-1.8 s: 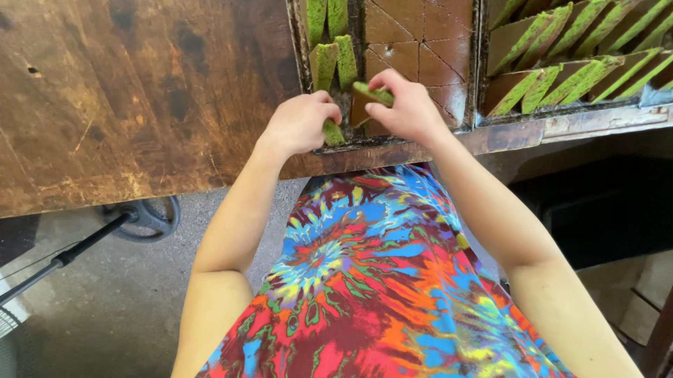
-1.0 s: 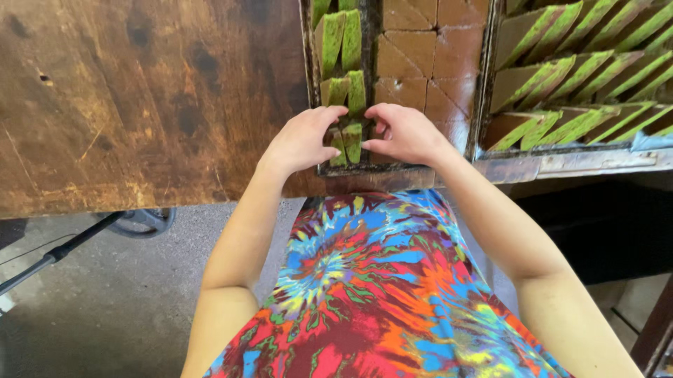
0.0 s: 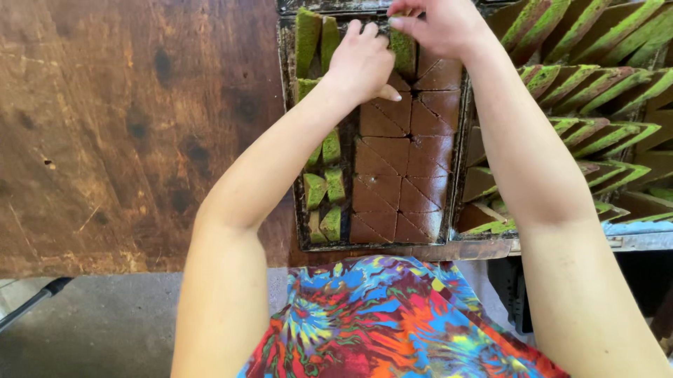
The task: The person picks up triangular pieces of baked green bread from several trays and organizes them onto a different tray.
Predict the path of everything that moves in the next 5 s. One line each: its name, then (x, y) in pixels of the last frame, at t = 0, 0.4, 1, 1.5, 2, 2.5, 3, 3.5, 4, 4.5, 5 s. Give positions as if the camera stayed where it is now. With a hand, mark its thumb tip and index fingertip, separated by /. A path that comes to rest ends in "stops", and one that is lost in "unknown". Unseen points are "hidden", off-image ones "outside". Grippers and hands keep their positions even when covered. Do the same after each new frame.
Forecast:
green bread triangle: (395, 81) (385, 56) (381, 35) (377, 18) stops
green bread triangle: (395, 111) (395, 111) (397, 98) (398, 85) (398, 83) (428, 67) stops
green bread triangle: (376, 123) (376, 123) (376, 123) (376, 110) (377, 67) (382, 79) (393, 66) (402, 62) stops
green bread triangle: (392, 150) (392, 150) (392, 150) (392, 150) (392, 150) (397, 135) (402, 121) (432, 105) (443, 100) stops
green bread triangle: (371, 163) (371, 163) (371, 163) (371, 163) (371, 163) (371, 163) (371, 163) (429, 131) (405, 117) (414, 112) (421, 95)
green bread triangle: (384, 189) (384, 189) (384, 189) (384, 189) (384, 189) (384, 189) (384, 189) (384, 189) (384, 189) (406, 158) (440, 139)
green bread triangle: (367, 201) (367, 201) (367, 201) (367, 201) (367, 201) (367, 201) (367, 201) (367, 201) (367, 201) (392, 181) (417, 161)
left hand: (394, 95)/(378, 63) (374, 85)/(396, 38) unknown

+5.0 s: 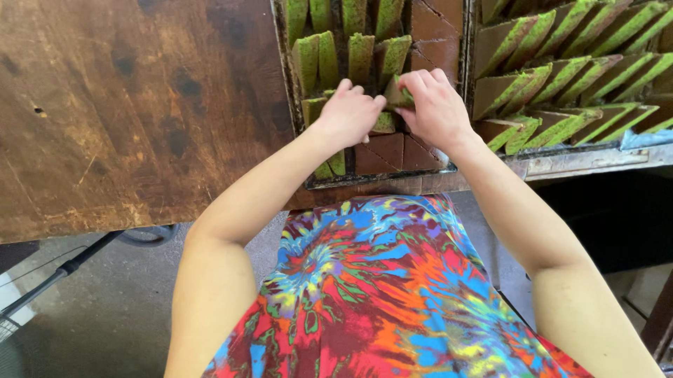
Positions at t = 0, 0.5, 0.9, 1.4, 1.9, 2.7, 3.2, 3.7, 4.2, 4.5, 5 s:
green bread triangle: (383, 122) (361, 88) (374, 80) (377, 88) stops
green bread triangle: (387, 147) (387, 147) (397, 127) (403, 112) (399, 115) (397, 125) (383, 146) stops
green bread triangle: (369, 163) (369, 163) (369, 163) (369, 163) (404, 152) (376, 133) (359, 154) stops
left hand: (365, 142)/(372, 111) (367, 97)/(371, 59) (360, 94)/(363, 70) (375, 131)/(371, 111) (376, 150)/(383, 140) (367, 131)/(373, 114) (368, 127)/(376, 98) unknown
right hand: (401, 111)/(403, 88) (403, 108)/(401, 79) (365, 150)/(366, 118) (402, 126)/(395, 102) (404, 123)/(396, 103) (402, 125)/(391, 107) (409, 119)/(405, 85) outside outside outside outside

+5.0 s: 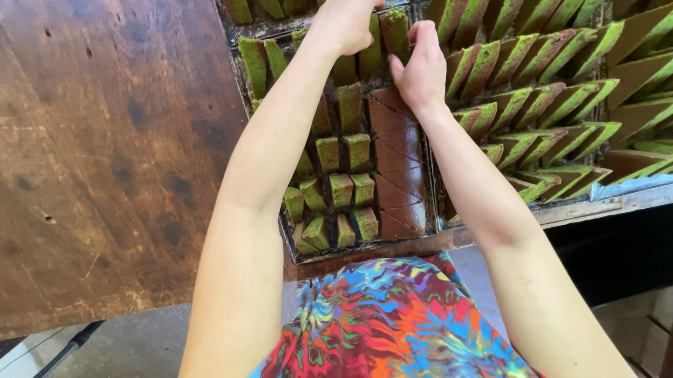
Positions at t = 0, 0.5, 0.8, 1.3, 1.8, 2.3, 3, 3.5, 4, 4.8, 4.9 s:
green bread triangle: (391, 98) (400, 84) (456, 96) (476, 131) (468, 105) (382, 87) stops
green bread triangle: (385, 118) (385, 118) (398, 125) (413, 88) stops
green bread triangle: (402, 141) (402, 141) (402, 141) (402, 141) (402, 141) (402, 141) (428, 174) (400, 194) (437, 155) (383, 126) (384, 127)
green bread triangle: (390, 160) (390, 160) (390, 160) (390, 160) (390, 160) (390, 160) (406, 134) (416, 116) stops
left hand: (364, 34)/(381, 0) (382, 34)/(385, 35) (399, 132)/(394, 106) (408, 109)/(413, 80) (430, 120)/(456, 48) (385, 88)/(385, 67) (403, 150)/(399, 134) (414, 131)/(422, 103) (409, 163)/(439, 105) (378, 125)/(380, 106) (380, 124)/(381, 104)
right hand: (391, 58)/(413, 37) (401, 102)/(418, 82) (441, 102)/(468, 92) (477, 132)/(495, 125) (496, 98)/(474, 85) (391, 117)/(405, 113) (436, 170)/(443, 159) (410, 179)/(405, 163) (461, 140)/(435, 132) (407, 138)/(423, 119) (407, 144)/(416, 137)

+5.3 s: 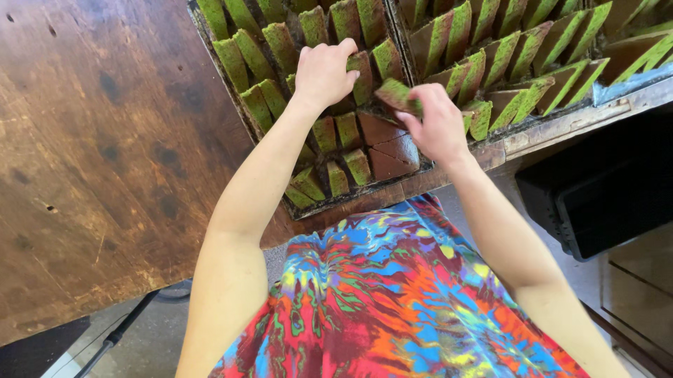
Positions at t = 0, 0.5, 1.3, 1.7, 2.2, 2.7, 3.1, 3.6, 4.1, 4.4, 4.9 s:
green bread triangle: (397, 98) (408, 162) (410, 165) (424, 147) (385, 113) (382, 115) (387, 103) stops
green bread triangle: (374, 129) (393, 118) (410, 107) (410, 105) stops
green bread triangle: (399, 149) (399, 149) (399, 149) (399, 149) (399, 149) (407, 145) (481, 120) (488, 124) (460, 131) (421, 150) (411, 159)
green bread triangle: (384, 166) (384, 166) (384, 166) (384, 166) (384, 166) (384, 166) (403, 152) (419, 140) (416, 156) (421, 145) (422, 142)
left hand: (358, 73)/(352, 52) (394, 131)/(390, 110) (423, 110)/(407, 85) (406, 151)/(424, 107) (376, 124)/(377, 96) (373, 119)/(377, 89) (404, 164)/(403, 151) (428, 145)/(415, 115) (424, 148)/(422, 112) (402, 155)/(397, 135) (396, 159)/(394, 133)
right hand: (402, 115)/(415, 97) (424, 157)/(420, 147) (422, 159)/(415, 144) (435, 127)/(410, 118) (402, 138)/(420, 126) (397, 143)/(416, 128) (478, 119)/(496, 109) (485, 122)/(485, 119) (428, 132)/(426, 125) (416, 155)/(439, 122) (419, 154)/(429, 114)

